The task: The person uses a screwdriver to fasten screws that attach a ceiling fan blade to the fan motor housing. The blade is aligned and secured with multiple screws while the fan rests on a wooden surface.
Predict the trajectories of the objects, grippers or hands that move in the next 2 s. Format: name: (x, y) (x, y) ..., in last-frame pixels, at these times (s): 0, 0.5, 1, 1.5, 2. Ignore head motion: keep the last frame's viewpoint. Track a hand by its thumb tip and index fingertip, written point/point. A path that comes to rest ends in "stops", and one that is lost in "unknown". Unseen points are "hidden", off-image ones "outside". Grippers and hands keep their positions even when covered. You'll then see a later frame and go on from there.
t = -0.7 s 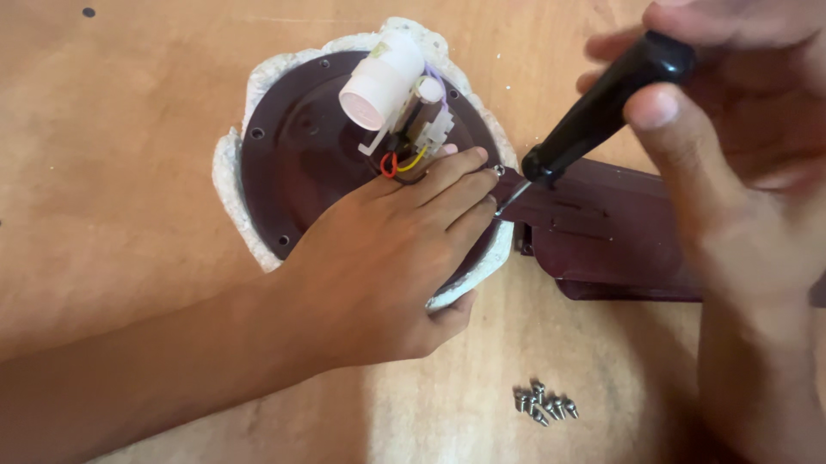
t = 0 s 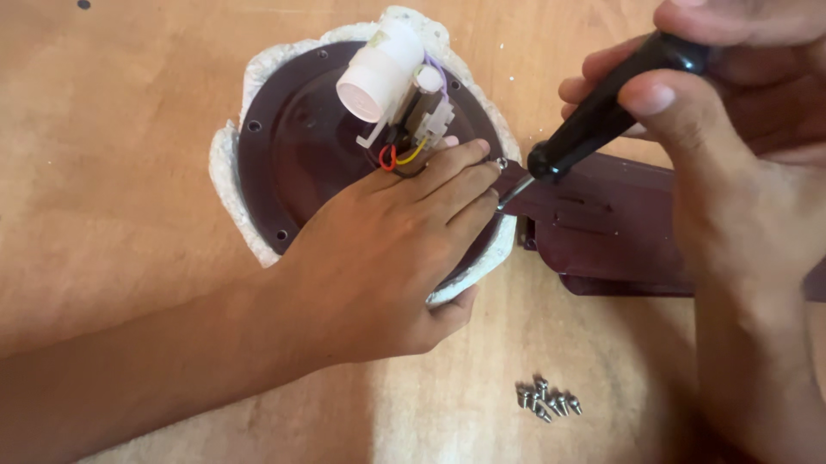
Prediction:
black-handled screwdriver: (599, 116) (601, 124) (609, 130) (607, 122) (614, 132)
small silver screw: (499, 209) (508, 211) (519, 213) stops
left hand: (458, 292)/(483, 206) (462, 292)/(488, 203) (468, 293)/(493, 197) stops
right hand: (647, 93)/(679, 49) (651, 90)/(652, 46) (673, 99)/(679, 60) (682, 99)/(691, 72) (673, 103)/(683, 74)

